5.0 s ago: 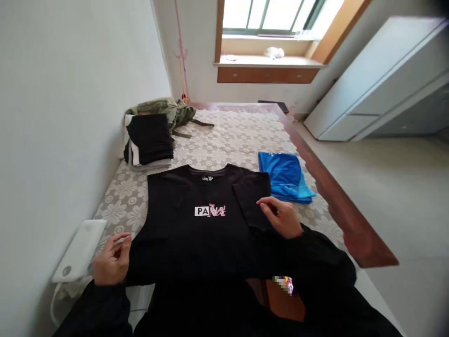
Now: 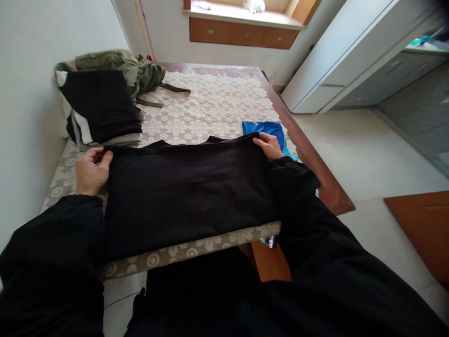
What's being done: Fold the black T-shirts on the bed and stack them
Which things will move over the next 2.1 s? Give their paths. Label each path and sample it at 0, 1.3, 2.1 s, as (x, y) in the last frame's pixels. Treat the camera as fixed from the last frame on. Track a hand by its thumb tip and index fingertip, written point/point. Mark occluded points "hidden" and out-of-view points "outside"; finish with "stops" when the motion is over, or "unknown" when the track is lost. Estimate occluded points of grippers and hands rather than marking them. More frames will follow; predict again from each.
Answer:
left hand: (111, 154)/(108, 150) (108, 155)/(107, 149) (106, 152)/(97, 147)
right hand: (251, 139)/(253, 140) (252, 137)/(255, 139) (261, 134)/(261, 134)

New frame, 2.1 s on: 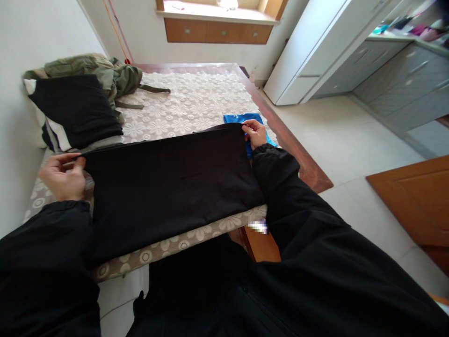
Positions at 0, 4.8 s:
black T-shirt with pink and white PAWS print: (175, 189) (179, 211)
left hand: (87, 157)/(78, 153) (32, 270)/(25, 259)
right hand: (241, 126)/(242, 126) (281, 196)/(278, 195)

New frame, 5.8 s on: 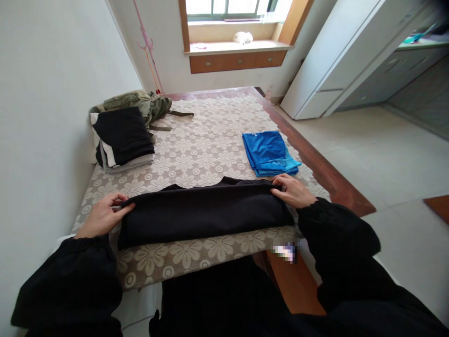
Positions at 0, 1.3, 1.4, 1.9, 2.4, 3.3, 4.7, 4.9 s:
black T-shirt with pink and white PAWS print: (207, 211) (199, 212) (199, 210) (195, 211) (194, 209) (202, 208) (198, 212) (197, 212)
left hand: (136, 203)/(128, 202) (128, 198)/(118, 196) (128, 198)/(117, 196) (136, 209)/(121, 189) (136, 207)/(131, 192) (199, 209)/(195, 191) (130, 236)/(113, 221) (131, 241)/(134, 223)
right hand: (272, 189)/(273, 188) (273, 184)/(268, 178) (274, 184)/(269, 178) (265, 196)/(259, 183) (269, 202)/(254, 185) (204, 210)/(201, 188) (250, 188)/(246, 172) (253, 185)/(249, 173)

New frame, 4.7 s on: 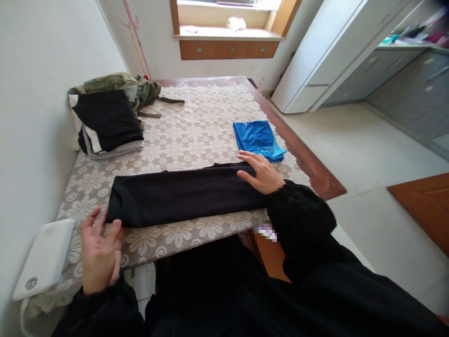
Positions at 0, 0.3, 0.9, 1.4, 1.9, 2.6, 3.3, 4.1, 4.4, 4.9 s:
black T-shirt with pink and white PAWS print: (189, 195) (188, 195) (160, 198) (197, 173) (215, 191) (213, 191) (214, 192) (218, 201) (259, 172) (219, 181)
left hand: (121, 218)/(102, 206) (123, 222)/(125, 207) (105, 222)/(82, 206) (198, 206)/(213, 184) (190, 221)/(210, 201) (193, 220)/(198, 204) (191, 196)/(190, 187) (209, 216)/(225, 191) (245, 204)/(279, 154) (198, 186)/(189, 155)
right hand: (239, 172)/(235, 158) (242, 170)/(239, 159) (244, 172)/(240, 161) (264, 150)/(234, 151) (241, 185)/(239, 159) (239, 189)/(242, 164) (232, 181)/(229, 168) (238, 186)/(231, 173) unknown

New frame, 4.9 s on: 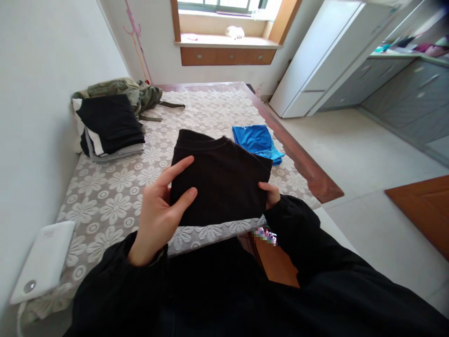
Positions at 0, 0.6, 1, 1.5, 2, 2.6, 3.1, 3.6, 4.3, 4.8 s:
black T-shirt with pink and white PAWS print: (219, 183) (244, 122) (255, 138) (258, 143) stops
black T-shirt with red Remain free print and white trim: (109, 124) (109, 124) (109, 124) (109, 124) (109, 124) (109, 124) (110, 122) (162, 162) (189, 184) (192, 215)
left hand: (198, 187)/(190, 157) (174, 166)/(171, 153) (174, 167)/(174, 160) (173, 167)/(174, 162) (170, 166)/(172, 162) (151, 160)/(143, 151) (101, 121)/(102, 121) (202, 184)/(214, 171) (133, 172)/(140, 168) unknown
right hand: (251, 184)/(240, 178) (265, 111)/(262, 105) (265, 142)/(268, 136) (265, 151)/(268, 146) unknown

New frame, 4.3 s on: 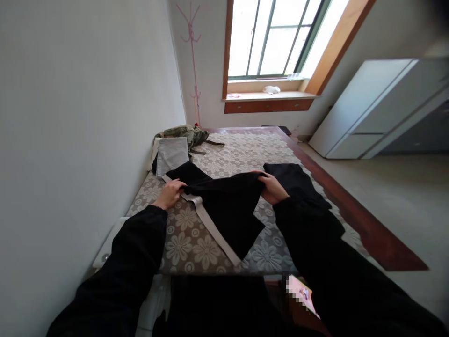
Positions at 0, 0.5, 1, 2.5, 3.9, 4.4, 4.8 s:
black T-shirt with red Remain free print and white trim: (221, 206) (227, 227) (219, 210) (227, 238) (225, 245) (223, 239) (223, 236)
right hand: (249, 175)/(250, 173) (365, 225)/(357, 218) (297, 145)/(294, 145) (291, 234)/(289, 220) (288, 233)/(289, 205) stops

